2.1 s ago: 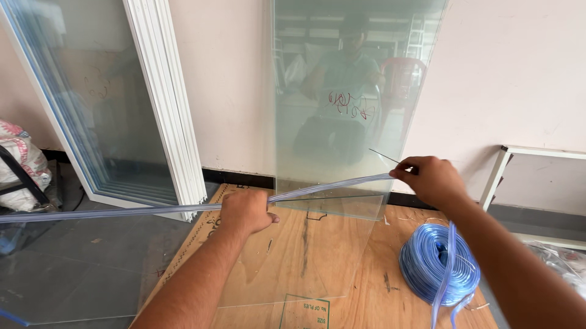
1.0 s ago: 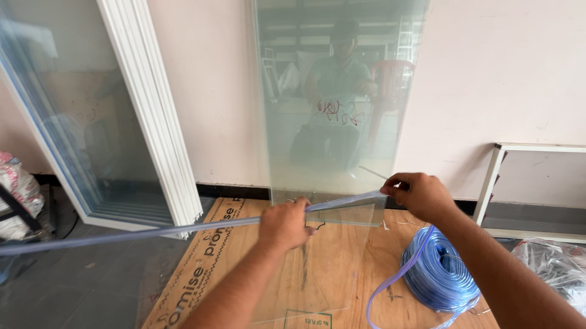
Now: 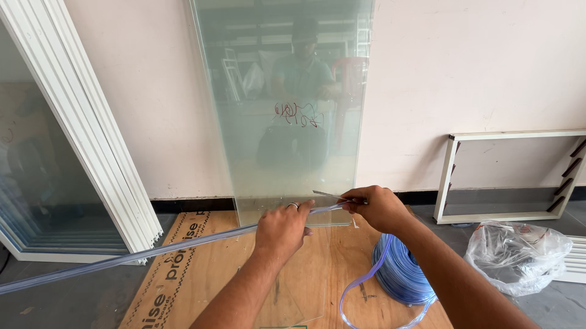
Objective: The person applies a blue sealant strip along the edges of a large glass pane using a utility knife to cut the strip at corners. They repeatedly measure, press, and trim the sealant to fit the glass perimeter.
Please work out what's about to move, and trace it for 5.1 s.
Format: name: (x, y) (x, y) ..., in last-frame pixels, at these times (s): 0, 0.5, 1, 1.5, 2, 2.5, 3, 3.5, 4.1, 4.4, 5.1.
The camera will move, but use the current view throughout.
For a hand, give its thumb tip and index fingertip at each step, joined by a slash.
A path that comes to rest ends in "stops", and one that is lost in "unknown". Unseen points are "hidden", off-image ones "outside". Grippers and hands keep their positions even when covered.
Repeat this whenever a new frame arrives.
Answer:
blue sealant strip: (247, 229) (262, 225) (263, 221) (254, 228) stops
dark knife blade: (333, 196) (336, 199) (342, 198) (343, 210) (327, 211) (324, 214) (326, 210) (323, 208) (330, 222) (347, 191) (327, 209)
large clear glass pane: (169, 292) (178, 286) (181, 283) (180, 285) (184, 283) (184, 284) (175, 289) (176, 280) stops
left hand: (310, 235)/(306, 204) (324, 231)/(310, 216) (328, 225)/(314, 205) (320, 214)/(317, 210) stops
right hand: (345, 207)/(344, 202) (343, 208)/(341, 201) (344, 208)/(340, 202) (354, 225)/(356, 222) (336, 239)/(338, 220) (333, 240)/(336, 225) (336, 230)/(337, 226) (332, 225)/(335, 226) (339, 240)/(344, 239) (343, 217)/(350, 207) (336, 229)/(341, 222)

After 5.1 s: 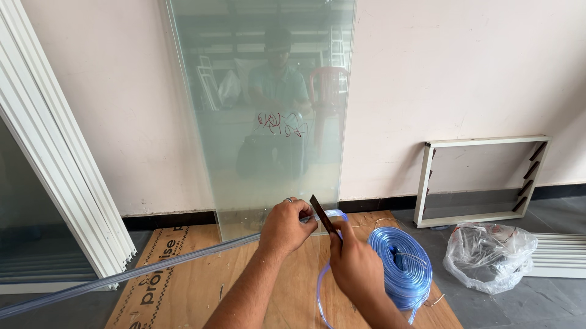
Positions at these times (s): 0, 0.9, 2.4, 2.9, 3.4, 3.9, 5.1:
dark knife blade: (322, 215) (314, 210) (323, 206) (313, 208) (315, 220) (319, 222) (340, 188)
large clear glass pane: (169, 301) (169, 298) (171, 296) (168, 297) (168, 293) (173, 290) (173, 287)
right hand: (333, 235)/(337, 227) (323, 226)/(326, 223) (333, 225)/(336, 220) (323, 230)/(327, 229) (326, 238)/(329, 235) (330, 241)/(332, 236) (342, 210)/(340, 207)

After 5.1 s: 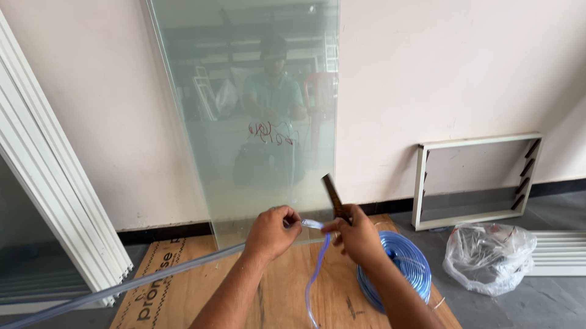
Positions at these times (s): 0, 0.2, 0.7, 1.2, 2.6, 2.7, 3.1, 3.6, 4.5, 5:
blue sealant strip: (234, 249) (235, 249) (238, 246) (241, 248) (252, 245) (242, 250) (229, 257) (210, 261) (176, 255) (179, 259)
dark knife blade: (333, 196) (335, 204) (310, 213) (324, 239) (289, 246) (287, 245) (240, 260) (277, 247) (327, 231) (336, 225)
large clear glass pane: (165, 305) (168, 303) (174, 295) (176, 298) outside outside outside outside (129, 326) (132, 320)
left hand: (299, 225)/(296, 223) (298, 228)/(296, 223) (300, 247)/(293, 225) (300, 250)/(292, 227) (244, 270)/(229, 238) (224, 279)/(207, 248) (218, 283)/(204, 246) (172, 299)/(168, 267) outside outside
right hand: (336, 219)/(333, 216) (333, 221)/(325, 216) (319, 217)/(318, 210) (314, 241)/(314, 235) (308, 243)/(290, 228) (306, 243)/(290, 228) (265, 258)/(248, 242) (307, 224)/(300, 213) (313, 240)/(317, 239) (317, 242)/(321, 240)

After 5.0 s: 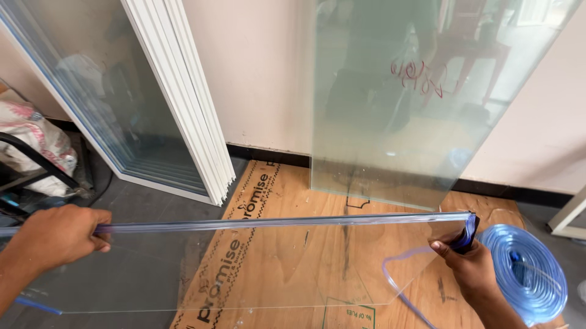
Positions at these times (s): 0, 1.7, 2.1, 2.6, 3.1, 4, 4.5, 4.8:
blue sealant strip: (288, 221) (386, 136) outside outside outside outside outside outside
dark knife blade: (469, 233) hidden outside outside outside outside outside outside
large clear glass pane: (243, 268) (272, 93) outside outside outside outside outside outside
left hand: (102, 251)/(94, 241) (242, 234)/(227, 224) outside outside outside outside outside outside

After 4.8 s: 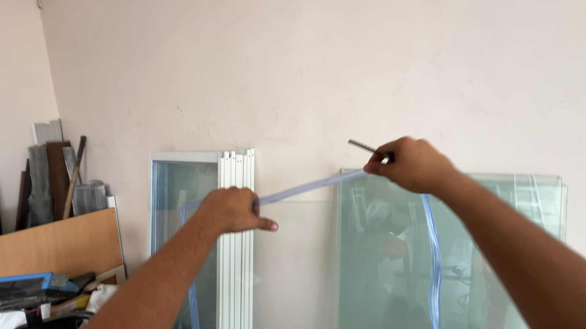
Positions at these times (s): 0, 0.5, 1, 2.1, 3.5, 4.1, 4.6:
blue sealant strip: (307, 187) (336, 189) (347, 188) (390, 191) (415, 183) (425, 189) (441, 187)
dark knife blade: (369, 149) (381, 156) (399, 158) (448, 160) (479, 154) (475, 173) (477, 170)
large clear glass pane: (298, 270) (317, 276) (324, 265) (322, 270) (308, 244) (313, 248) (306, 237)
left hand: (278, 234)/(251, 220) (315, 234)/(302, 201) (339, 228)/(318, 206) (375, 233)/(352, 205) (398, 225)/(378, 197) (413, 223)/(393, 197) (437, 228)/(411, 199)
right hand: (367, 172)/(379, 172) (382, 177)/(392, 175) (399, 178)/(405, 184) (444, 180)/(450, 186) (467, 170)/(472, 177) (469, 189)/(475, 197) (478, 186)/(471, 188)

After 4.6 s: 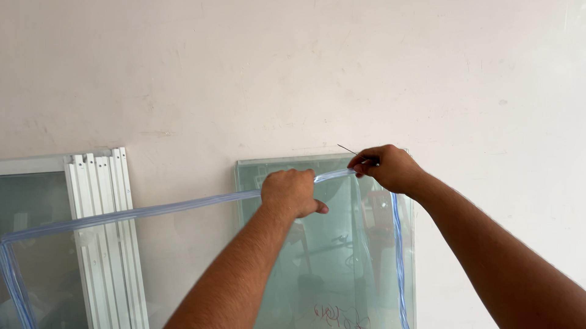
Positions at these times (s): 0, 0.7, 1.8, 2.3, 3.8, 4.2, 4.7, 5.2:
blue sealant strip: (328, 175) (325, 176) (256, 188) (222, 195) (249, 192) (245, 195) (245, 197) (241, 199)
dark knife blade: (355, 154) (353, 158) (351, 164) stops
large clear glass pane: (192, 265) (188, 266) (178, 259) (204, 264) (192, 265) (201, 274) (223, 275) (225, 286)
left hand: (329, 219)/(303, 193) (321, 216)/(300, 194) (335, 208)/(320, 185) (312, 209)/(285, 189) (335, 210)/(310, 188) (328, 210)/(306, 194) (240, 221)/(218, 194) (227, 237)/(209, 196)
right hand: (358, 169)/(353, 171) (352, 169)/(348, 171) (354, 172)/(348, 173) (356, 178)/(342, 171) (358, 179)/(343, 176) (354, 175)/(340, 176) (356, 172)/(345, 175) (358, 174)/(346, 178)

